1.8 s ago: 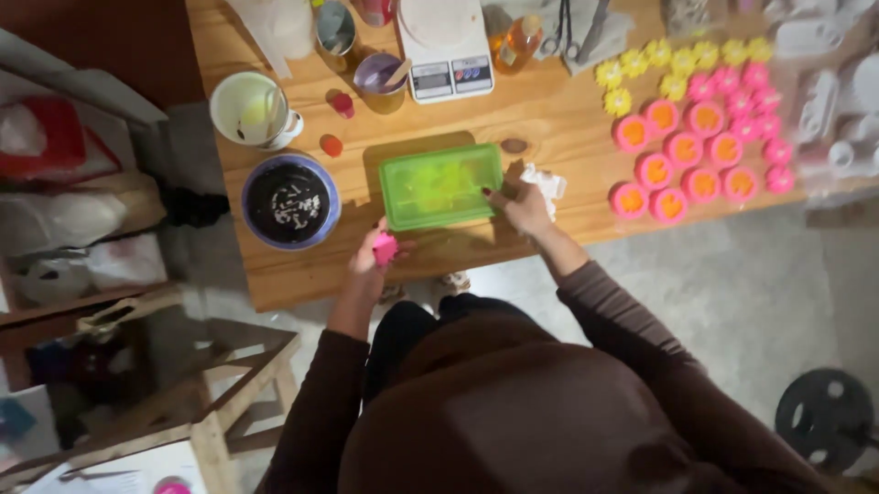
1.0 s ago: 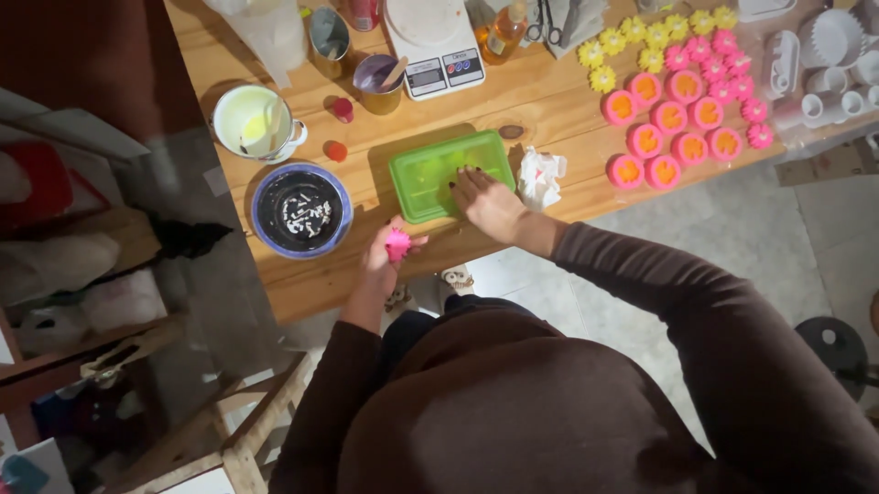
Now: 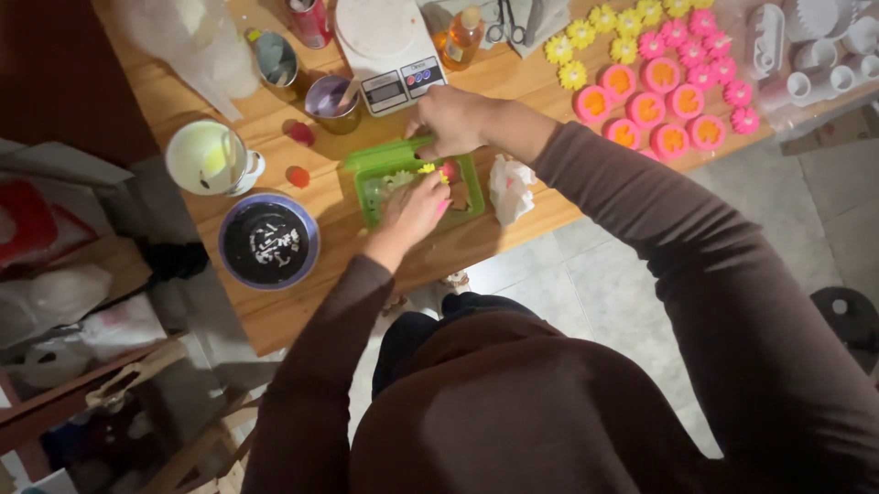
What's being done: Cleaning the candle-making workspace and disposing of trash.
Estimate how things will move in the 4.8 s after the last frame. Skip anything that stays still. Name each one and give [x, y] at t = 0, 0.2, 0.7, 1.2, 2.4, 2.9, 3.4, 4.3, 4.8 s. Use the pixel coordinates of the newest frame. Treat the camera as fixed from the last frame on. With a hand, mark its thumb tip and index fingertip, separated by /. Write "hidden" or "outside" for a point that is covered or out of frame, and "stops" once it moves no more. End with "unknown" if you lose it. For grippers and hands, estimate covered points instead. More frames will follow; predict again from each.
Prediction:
green plastic box with lid: [416, 187] [414, 184] [420, 190] [416, 212] outside outside outside hidden hidden
crumpled white paper towel: [511, 188] [511, 188] [511, 188] [511, 188] [511, 188] [511, 188] [511, 188] [526, 84] [398, 169]
left hand: [449, 201]/[440, 197] [444, 207]/[449, 188] [360, 247]/[351, 234] [362, 261]/[343, 248] unknown
right hand: [426, 156]/[407, 135] [426, 156]/[408, 134] [483, 185]/[487, 170] [487, 217]/[492, 213] outside outside [415, 332]/[407, 328] [525, 104]/[521, 85] [415, 187]/[395, 175]

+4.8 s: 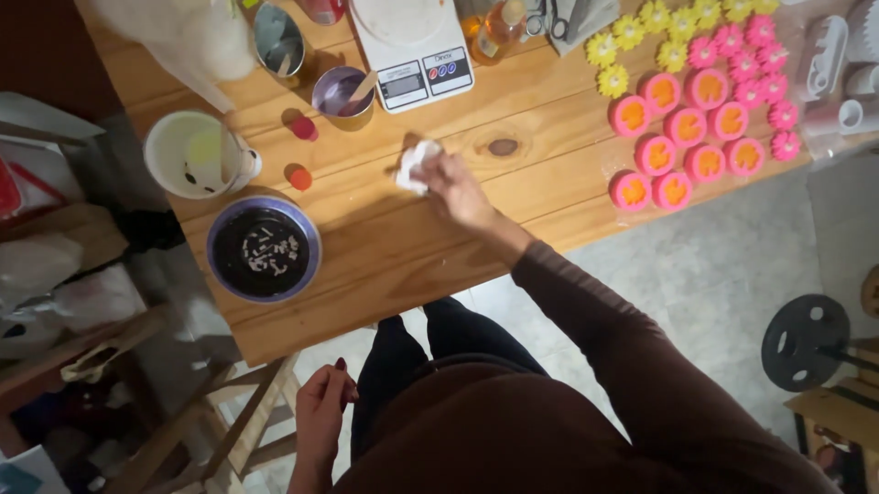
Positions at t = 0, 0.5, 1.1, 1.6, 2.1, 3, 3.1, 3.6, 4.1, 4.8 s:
crumpled white paper towel: [416, 166] [435, 141] [357, 176] [480, 200] [403, 214] [402, 233] [343, 256] [445, 234] [391, 270] [438, 268]
blue-rimmed dark bowl: [264, 250] [264, 250] [264, 250] [267, 249] [231, 307] [226, 373] [224, 361] [209, 368] [207, 358] [221, 344]
left hand: [341, 369]/[348, 392] [333, 379]/[342, 401] [327, 385]/[340, 393] [305, 291]/[306, 276] [269, 355]/[257, 338] [268, 412]/[261, 392] [266, 403]/[260, 385] [252, 403]/[246, 385] [250, 397]/[243, 380] [259, 385]/[249, 364]
right hand: [434, 188]/[414, 174] [436, 172]/[425, 145] [366, 205]/[344, 184] [476, 212]/[464, 206] [399, 228]/[384, 216] [418, 237]/[385, 250] [358, 270]/[322, 277] [449, 249]/[419, 251] [407, 297]/[376, 293] [449, 295]/[424, 289]

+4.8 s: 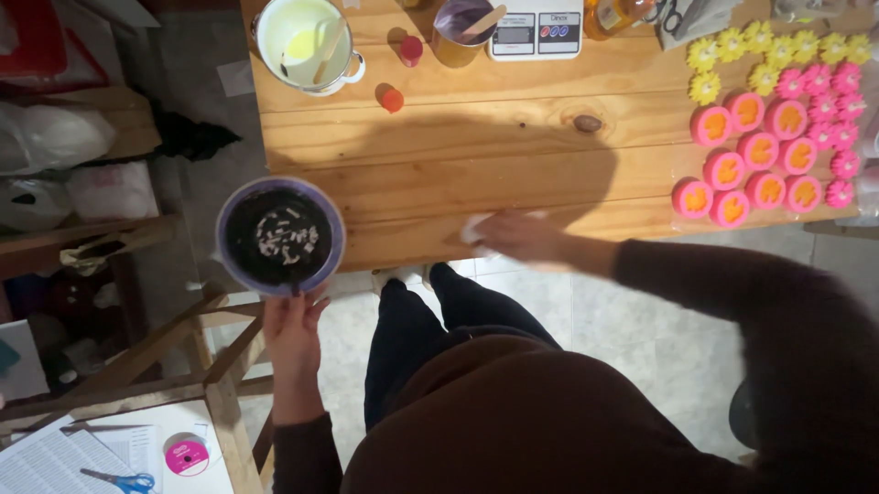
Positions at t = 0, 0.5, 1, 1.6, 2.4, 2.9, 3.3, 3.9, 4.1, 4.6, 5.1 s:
crumpled white paper towel: [479, 231] [616, 172] [609, 222] [606, 234] [604, 230] [595, 226] [591, 228] [590, 231] [588, 231] [532, 217] [639, 125]
blue-rimmed dark bowl: [280, 236] [339, 171] [353, 170] stops
left hand: [296, 292]/[289, 271] [339, 222]/[344, 209] [421, 271]/[424, 243] [446, 262]/[447, 223] [449, 264]/[448, 229] [439, 256]/[442, 224] [423, 222]/[442, 212] [427, 215]/[444, 212] [427, 215]/[446, 212] [500, 235]/[526, 227] [428, 281]/[417, 282]
right hand: [497, 252]/[474, 241] [614, 187]/[619, 150] [610, 233]/[621, 201] [605, 247]/[613, 217] [604, 245]/[612, 213] [597, 239]/[603, 210] [592, 244]/[599, 210] [589, 246]/[596, 215] [586, 246]/[593, 216] [532, 243]/[529, 221] [633, 133]/[638, 118]

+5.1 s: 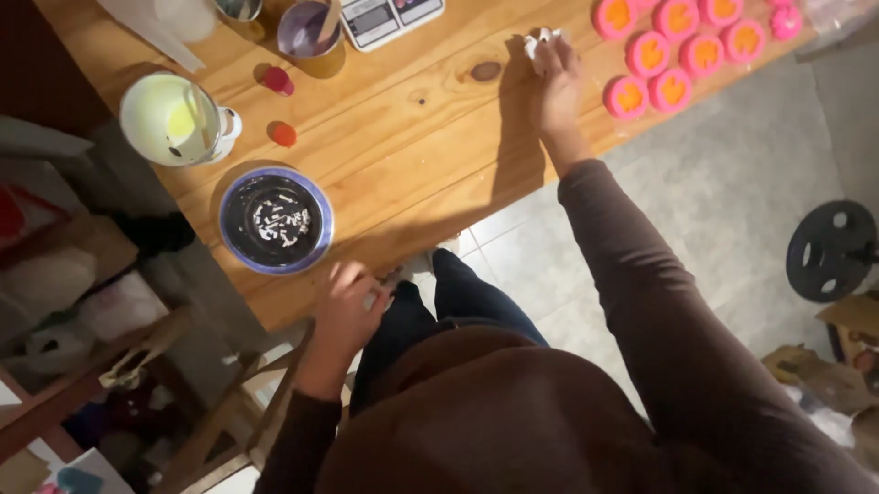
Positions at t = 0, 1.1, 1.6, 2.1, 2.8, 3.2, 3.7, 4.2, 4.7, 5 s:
crumpled white paper towel: [541, 47] [352, 187] [462, 172] [440, 202] [421, 203] [486, 128] [498, 167] [480, 174] [472, 177] [472, 168]
left hand: [386, 290]/[375, 295] [384, 311]/[382, 309] [383, 317]/[381, 315] [382, 321]/[381, 320] [382, 326]/[379, 324] [386, 323]/[385, 319] stops
right hand: [539, 57]/[538, 40] [379, 195]/[354, 191] [478, 199]/[452, 178] [448, 224]/[431, 204] [428, 229]/[416, 207] [513, 149]/[490, 125] [526, 189]/[491, 182] [487, 185]/[480, 163] [477, 186]/[473, 166] [490, 171]/[466, 158]

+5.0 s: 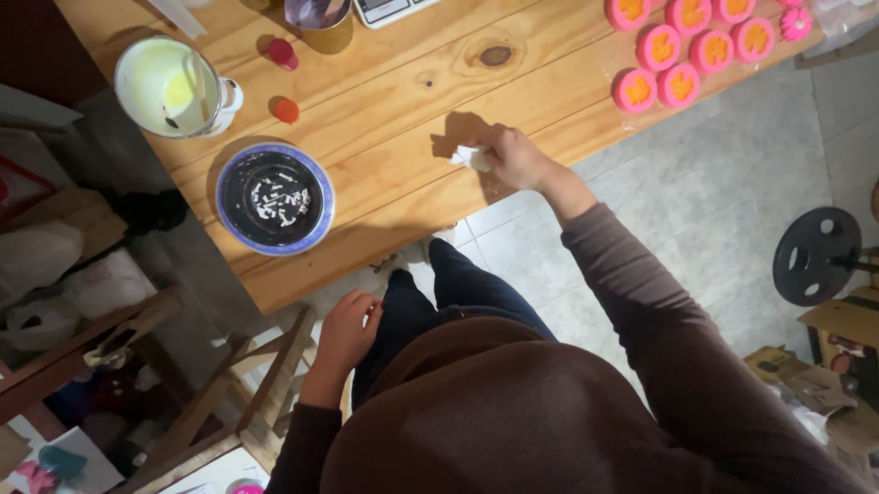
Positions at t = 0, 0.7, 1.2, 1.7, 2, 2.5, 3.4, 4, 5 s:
crumpled white paper towel: [472, 156] [476, 166] [526, 136] [435, 225] [543, 124] [424, 239] [437, 150] outside [540, 275]
left hand: [379, 306]/[377, 306] [380, 302]/[381, 299] [435, 253]/[455, 262] [434, 194]/[468, 201] [451, 208]/[478, 215] [435, 214]/[467, 221] [434, 202]/[468, 210] [442, 207]/[469, 214] [485, 271]/[505, 282]
right hand: [490, 160]/[467, 146] [497, 181]/[472, 168] [523, 152]/[526, 134] [450, 246]/[432, 225] [538, 126]/[548, 126] [439, 255]/[420, 243] [444, 163]/[441, 144] outside [542, 303]/[538, 279]

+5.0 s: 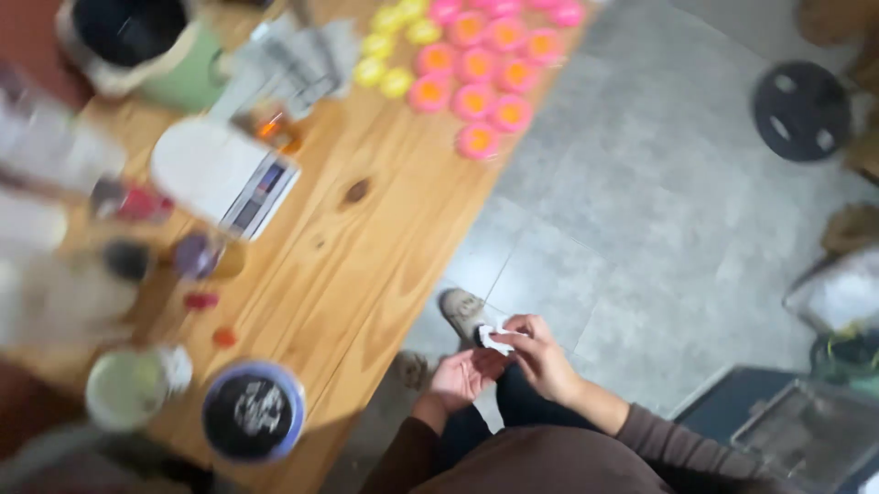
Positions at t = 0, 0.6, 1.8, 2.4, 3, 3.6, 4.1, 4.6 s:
crumpled white paper towel: [494, 339] [851, 368] outside outside outside [816, 290] outside [850, 294]
white plastic trash bag: [841, 292] [841, 292] outside [859, 290] [822, 291] [763, 293] [803, 307] [797, 284]
left hand: [471, 352]/[492, 351] [699, 329]/[718, 341] outside outside outside [859, 285]/[843, 286] outside/[873, 290] [870, 289]/[877, 292]
right hand: [515, 361]/[492, 345] [845, 387]/[851, 366] outside outside outside [825, 296]/[818, 287] [878, 297]/outside [862, 296]/[854, 292]

